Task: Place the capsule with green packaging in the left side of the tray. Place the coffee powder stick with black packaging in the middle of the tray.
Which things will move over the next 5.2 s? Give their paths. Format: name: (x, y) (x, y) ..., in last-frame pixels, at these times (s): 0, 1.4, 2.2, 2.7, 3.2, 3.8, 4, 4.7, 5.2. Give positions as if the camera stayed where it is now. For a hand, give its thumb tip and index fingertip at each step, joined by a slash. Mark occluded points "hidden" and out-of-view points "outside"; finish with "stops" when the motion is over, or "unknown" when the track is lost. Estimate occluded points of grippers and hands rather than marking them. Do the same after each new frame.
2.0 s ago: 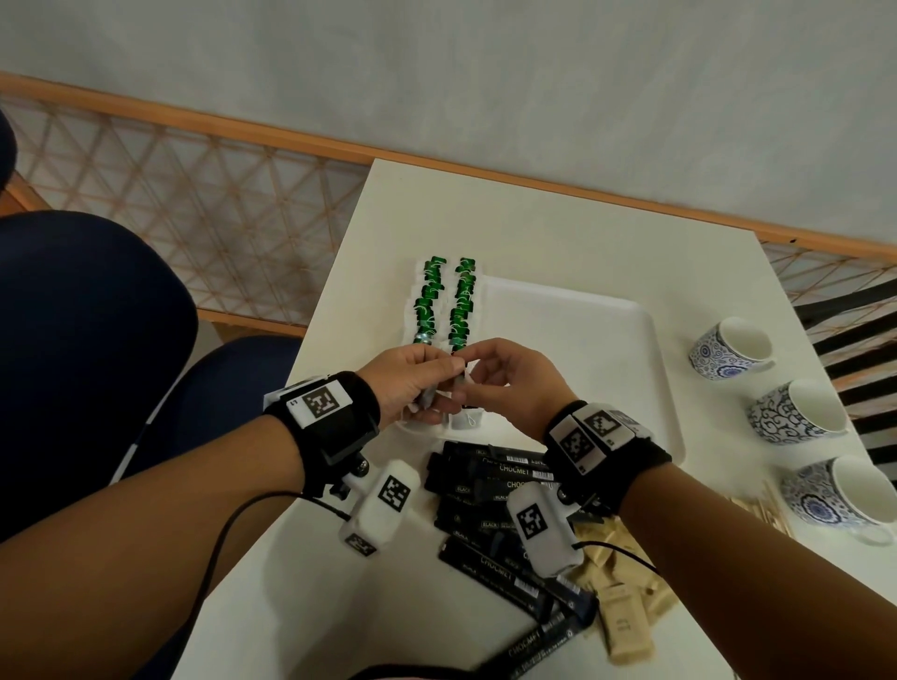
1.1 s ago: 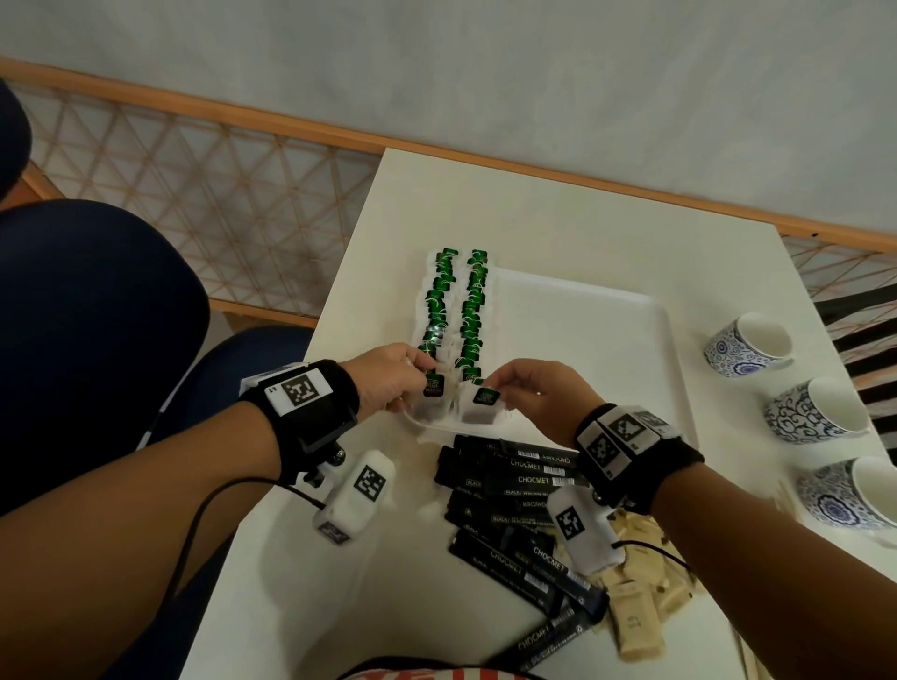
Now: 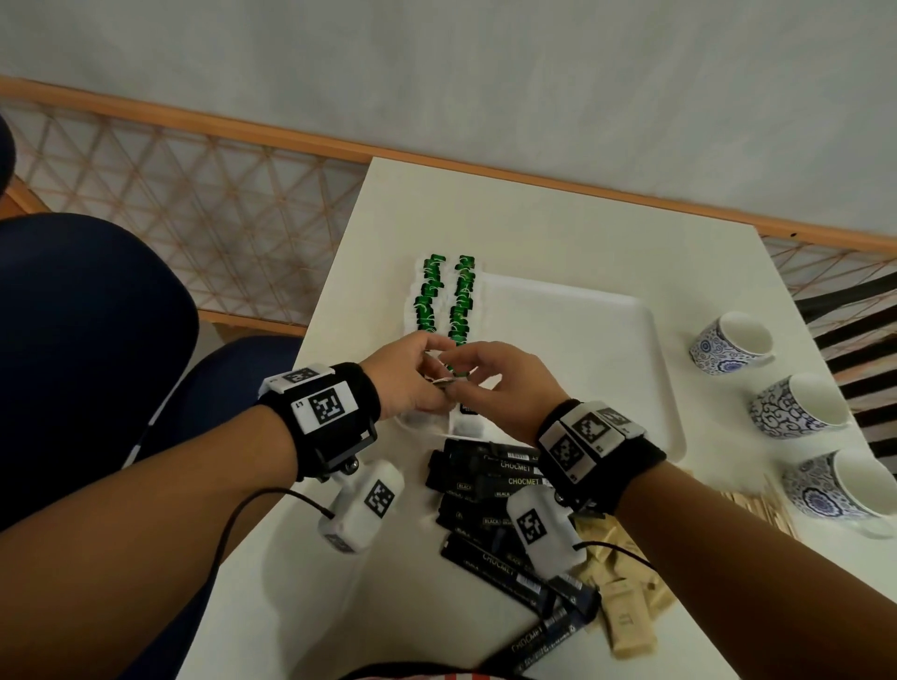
bunch of black coffee sticks: (498, 522) (498, 522) (498, 522) (498, 522) (498, 522) (519, 527) (505, 517) (500, 507) (503, 499)
left hand: (456, 408)/(456, 350) (439, 417)/(410, 390) (419, 388)/(399, 387) (407, 377)/(402, 381) (406, 364)/(400, 313) (530, 565)/(518, 546) (564, 672)/(529, 602) (497, 611)/(496, 549) (518, 568)/(513, 456)
right hand: (447, 384)/(440, 363) (462, 420)/(472, 416) (458, 417)/(485, 413) (456, 412)/(488, 415) (488, 393)/(474, 387) (584, 479)/(568, 473) (595, 532)/(581, 525) (558, 582)/(542, 564) (519, 539)/(525, 465)

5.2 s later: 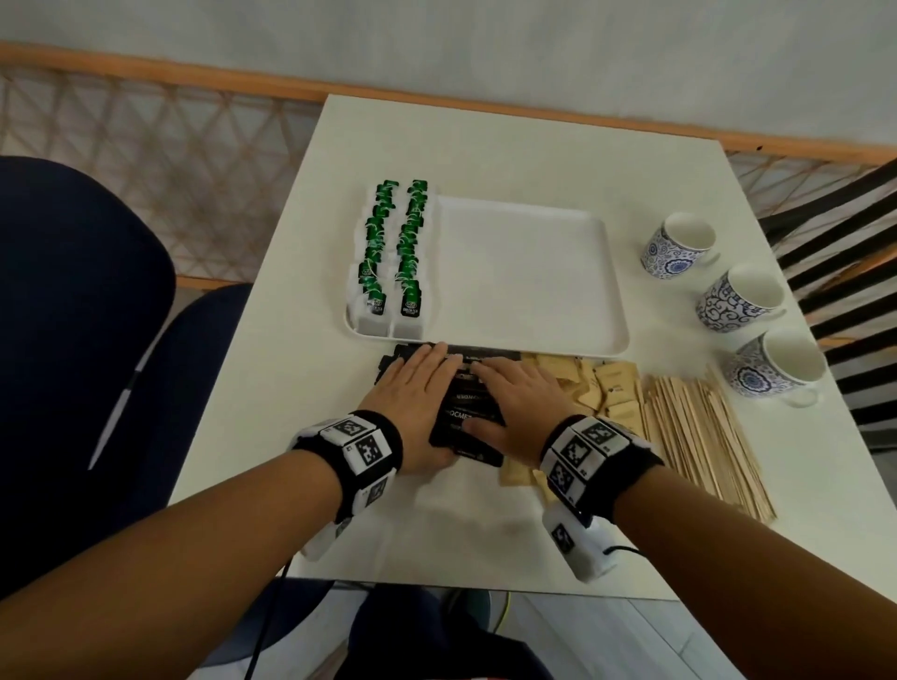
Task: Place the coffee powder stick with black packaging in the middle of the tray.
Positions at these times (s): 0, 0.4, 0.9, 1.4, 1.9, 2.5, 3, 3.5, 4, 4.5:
bunch of black coffee sticks: (462, 404) (458, 401) (459, 402) (442, 408) (451, 405) (438, 400) (436, 381) (431, 359) (467, 230) (408, 214)
left hand: (462, 445)/(457, 349) (455, 441)/(452, 348) (447, 436)/(446, 349) (426, 453)/(413, 333) (438, 446)/(439, 341) (434, 434)/(433, 346) (432, 394)/(426, 365) (418, 379)/(435, 310) (478, 243)/(475, 236) (435, 203)/(439, 195)
right hand: (460, 417)/(469, 358) (451, 426)/(464, 354) (495, 429)/(493, 369) (469, 394)/(461, 367) (464, 476)/(465, 447) (435, 444)/(442, 350) (442, 388)/(426, 343) (438, 354)/(434, 340) (475, 271)/(473, 264) (441, 291)/(432, 271)

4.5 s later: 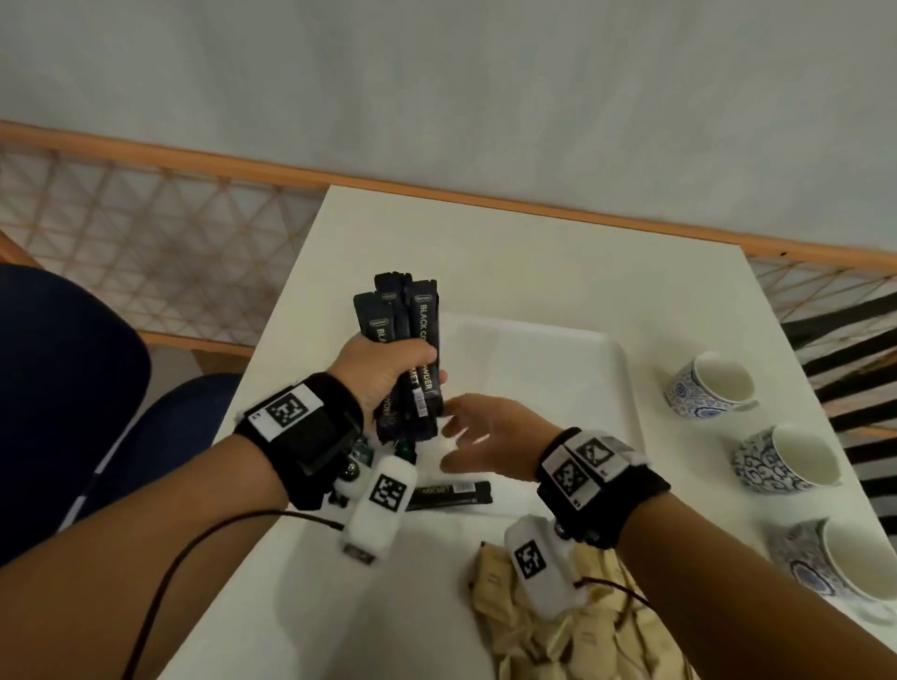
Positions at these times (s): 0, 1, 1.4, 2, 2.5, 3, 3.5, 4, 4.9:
bunch of black coffee sticks: (404, 353) (367, 303) (379, 295) (402, 300) (415, 310) (394, 304) (395, 299) (415, 318) (398, 309)
black coffee stick: (446, 495) (467, 329) (468, 326) (470, 324) stops
black coffee stick: hidden hidden hidden hidden (455, 304) (475, 353) (474, 360) (493, 309) (470, 336)
left hand: (434, 360)/(440, 355) (394, 298)/(397, 298) (406, 288)/(405, 287) (425, 296)/(424, 293) (442, 308)/(443, 306) (421, 302)/(420, 300) (422, 294)/(419, 292) (439, 318)/(441, 316) (425, 309)/(421, 304)
right hand: (437, 462)/(428, 428) (485, 323)/(473, 324) (479, 318)/(469, 320) (478, 326)/(470, 328) (458, 316)/(453, 308) (490, 362)/(487, 353) (483, 365)/(476, 354) (484, 314)/(486, 314) (494, 328)/(490, 324)

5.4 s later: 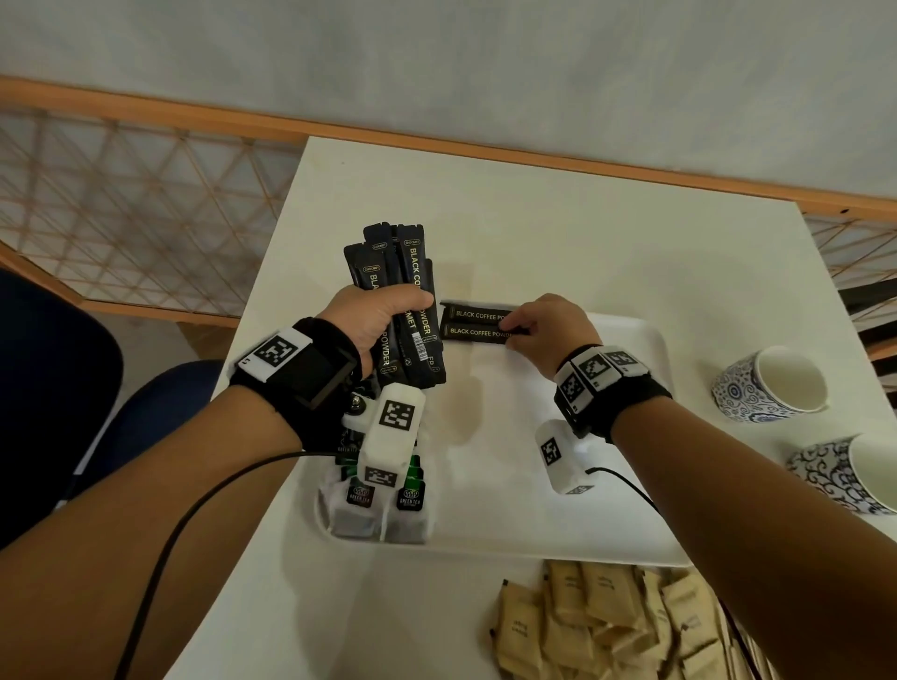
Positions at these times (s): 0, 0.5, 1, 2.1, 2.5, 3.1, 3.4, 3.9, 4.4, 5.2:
bunch of black coffee sticks: (399, 304) (413, 308) (417, 325) (386, 303) (399, 309) (408, 311) (413, 315) (410, 329) (384, 315) (416, 324)
black coffee stick: hidden hidden (456, 300) (504, 339) (489, 342) (487, 343) stops
black coffee stick: hidden hidden hidden hidden hidden hidden hidden (475, 334) (480, 355) hidden
left hand: (433, 303)/(426, 294) (450, 305)/(446, 300) (461, 322)/(452, 310) (423, 296)/(415, 288) (431, 303)/(424, 294) (442, 306)/(435, 296) (446, 311)/(439, 301) (445, 326)/(439, 314) (421, 308)/(412, 301) (452, 317)/(447, 309)
right hand: (508, 335)/(501, 322) (479, 304)/(474, 310) (460, 326)/(453, 310) (545, 332)/(529, 325) (527, 337)/(520, 330) (524, 335)/(533, 311) (519, 314)/(518, 304) (484, 335)/(469, 323) (487, 344)/(473, 340) (449, 329)/(447, 318)

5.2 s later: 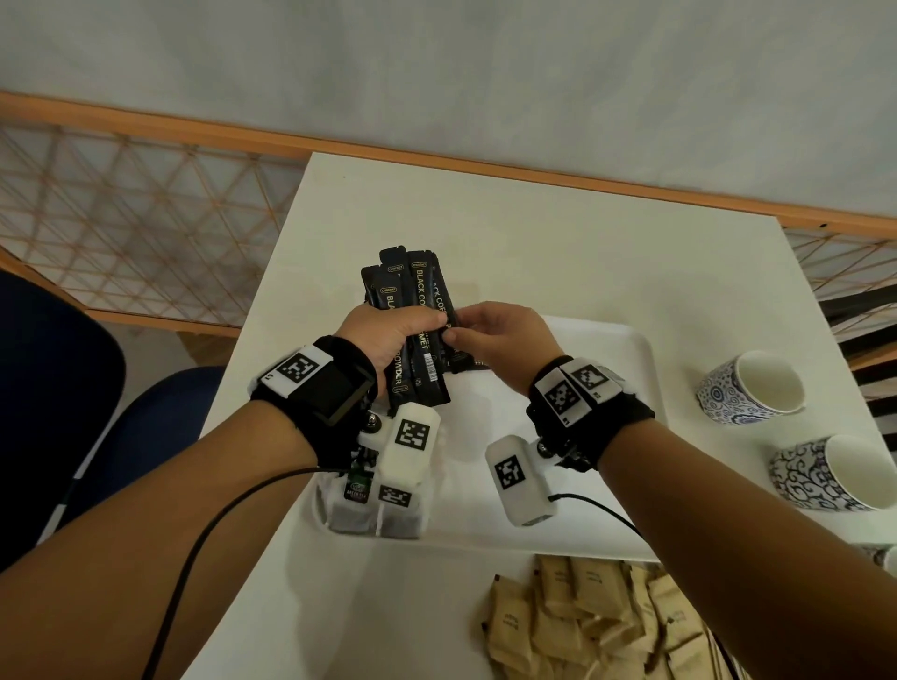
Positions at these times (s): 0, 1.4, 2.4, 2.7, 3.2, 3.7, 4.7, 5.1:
bunch of black coffee sticks: (412, 327) (387, 317) (399, 324) (404, 327) (390, 324) (395, 327) (399, 327) (409, 335)
black coffee stick: (443, 308) (468, 369) stops
black coffee stick: hidden hidden (450, 311) (458, 326) (476, 383) (478, 381) (452, 380) (462, 379)
left hand: (446, 320)/(442, 313) (425, 309)/(418, 307) (437, 291)/(433, 305) (441, 308)/(437, 310) (427, 306)/(420, 308) (431, 308)/(423, 311) (435, 307)/(432, 314) (454, 313)/(451, 313)
right hand: (443, 331)/(442, 322) (477, 374)/(472, 367) (467, 341)/(469, 337) (480, 341)/(471, 336) (497, 377)/(487, 372) (516, 359)/(512, 344) (454, 389)/(451, 379) (451, 334)/(442, 340)

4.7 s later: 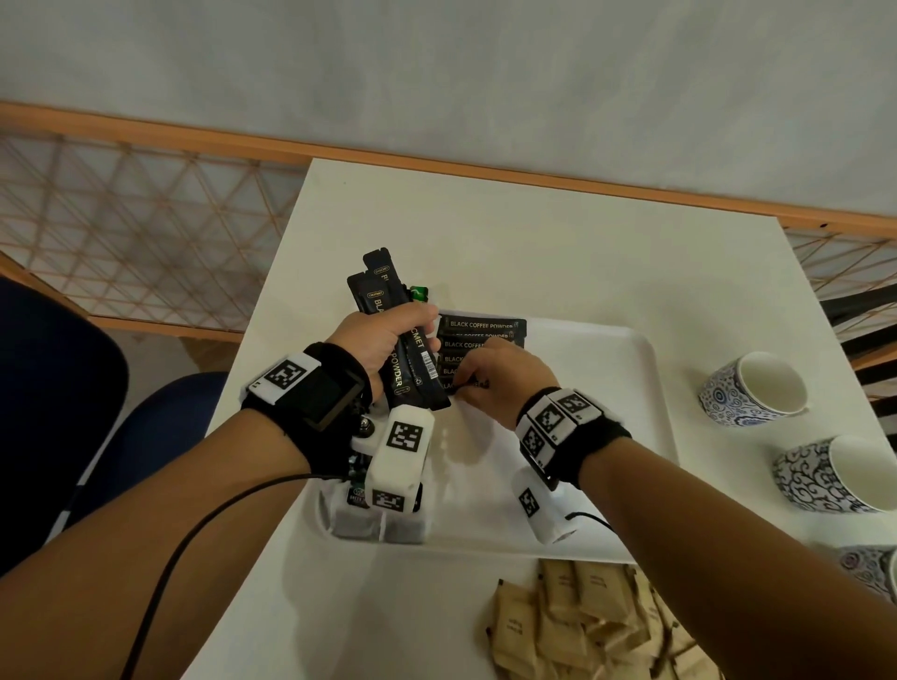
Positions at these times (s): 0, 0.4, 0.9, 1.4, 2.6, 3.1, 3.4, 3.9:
bunch of black coffee sticks: (401, 332) (411, 340) (393, 337) (382, 331) (398, 339) (440, 407) (460, 432) (459, 426)
black coffee stick: (454, 384) (464, 383) (477, 381) stops
black coffee stick: hidden (459, 366) (486, 370) (474, 400) (474, 400) (497, 401) stops
black coffee stick: hidden hidden hidden (435, 346) (488, 356) (494, 386) (508, 417) (508, 417)
left hand: (436, 312)/(433, 318) (456, 318)/(452, 318) (428, 319)/(423, 318) (424, 307)/(418, 312) (438, 321)/(431, 313) (481, 387)/(478, 391) (499, 413)/(491, 415) (494, 402)/(490, 404)
right hand: (456, 393)/(453, 383) (453, 339)/(444, 344) (502, 373)/(486, 367) (480, 388)/(470, 384) (505, 360)/(495, 351) (502, 380)/(496, 367) (543, 355)/(510, 328) (523, 349)/(497, 325)

